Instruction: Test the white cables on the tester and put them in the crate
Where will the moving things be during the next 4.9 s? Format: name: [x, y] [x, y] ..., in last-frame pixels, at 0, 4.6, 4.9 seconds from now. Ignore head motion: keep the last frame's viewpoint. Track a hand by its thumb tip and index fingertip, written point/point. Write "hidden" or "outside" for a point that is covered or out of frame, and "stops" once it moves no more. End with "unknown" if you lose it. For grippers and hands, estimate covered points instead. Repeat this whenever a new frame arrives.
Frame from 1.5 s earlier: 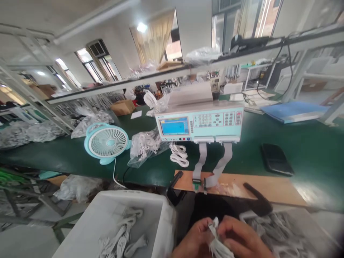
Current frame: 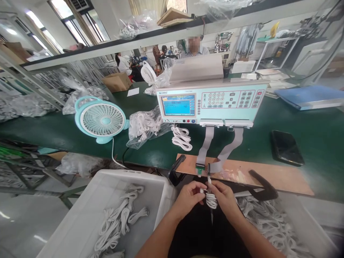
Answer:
coiled white cable: hidden [209, 227] [221, 230]
coiled white cable: hidden [197, 229] [210, 234]
left hand: [206, 196]/[207, 190] [205, 206]/[202, 197] [219, 211]/[214, 200]
right hand: [208, 184]/[206, 187] [255, 218]/[254, 215] [221, 215]/[217, 215]

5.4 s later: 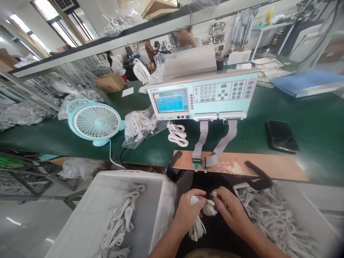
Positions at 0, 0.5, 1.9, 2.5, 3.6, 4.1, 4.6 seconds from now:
coiled white cable: [210, 208] [202, 193] [206, 189] [205, 188] [244, 208] hidden hidden
coiled white cable: [196, 219] [190, 186] [191, 202] [194, 206] [198, 213] [218, 199] [219, 201]
left hand: [207, 199]/[207, 196] [200, 182]/[201, 183] [196, 174]/[198, 184] [197, 171]/[199, 181] [194, 177]/[199, 186] [220, 208]/[219, 199] [218, 213]/[219, 221]
right hand: [216, 196]/[215, 201] [205, 177]/[204, 184] [202, 174]/[201, 177] [202, 175]/[200, 176] [237, 195]/[242, 201] unknown

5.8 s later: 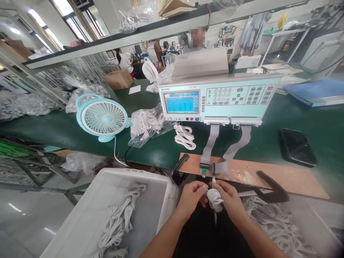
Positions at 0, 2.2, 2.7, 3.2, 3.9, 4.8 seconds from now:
coiled white cable: hidden outside [117, 238] [206, 207] [210, 220] [220, 239]
coiled white cable: hidden outside outside [190, 216] [198, 228] [209, 231]
left hand: [207, 186]/[208, 190] outside [115, 231]/[116, 219] [210, 202]/[209, 185] [210, 214]/[208, 195] [218, 235]/[221, 223]

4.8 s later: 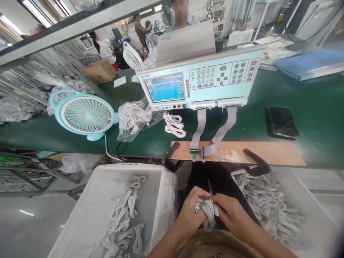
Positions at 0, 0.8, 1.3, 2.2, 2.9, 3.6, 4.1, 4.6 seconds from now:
coiled white cable: [209, 212] [205, 181] [203, 180] [201, 178] [200, 177] [196, 173] [202, 185] hidden
coiled white cable: [199, 207] [194, 198] [191, 195] [184, 189] [189, 188] [192, 192] [194, 194] [206, 200]
left hand: [207, 209]/[210, 199] [200, 172]/[201, 175] [197, 171]/[198, 176] [194, 168]/[195, 175] [195, 163]/[198, 171] [196, 158]/[192, 170] [199, 168]/[200, 174] [206, 182]/[207, 177]
right hand: [213, 203]/[211, 209] [205, 169]/[204, 174] [202, 166]/[203, 172] [201, 163]/[201, 170] [200, 164]/[200, 171] unknown

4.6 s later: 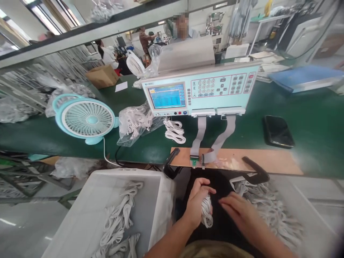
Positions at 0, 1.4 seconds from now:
coiled white cable: [206, 209] [205, 185]
left hand: [207, 189]/[207, 184] [196, 183]/[199, 179]
right hand: [228, 203]/[223, 205] [201, 171]/[203, 176]

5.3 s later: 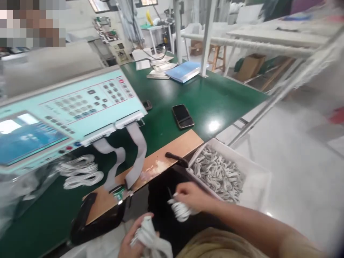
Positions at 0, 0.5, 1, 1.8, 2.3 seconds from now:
coiled white cable: [156, 240] [162, 224] [143, 227] [134, 214] [134, 213]
coiled white cable: [144, 241] [153, 245] outside [121, 250] [118, 251]
left hand: [157, 227]/[153, 212] [165, 221]/[160, 215] [127, 237]/[138, 214] [119, 213]/[126, 206] [121, 206]/[129, 210]
right hand: [178, 198]/[181, 201] [164, 218]/[164, 225] [138, 210]/[145, 216] [125, 203]/[133, 204] [121, 202]/[130, 204]

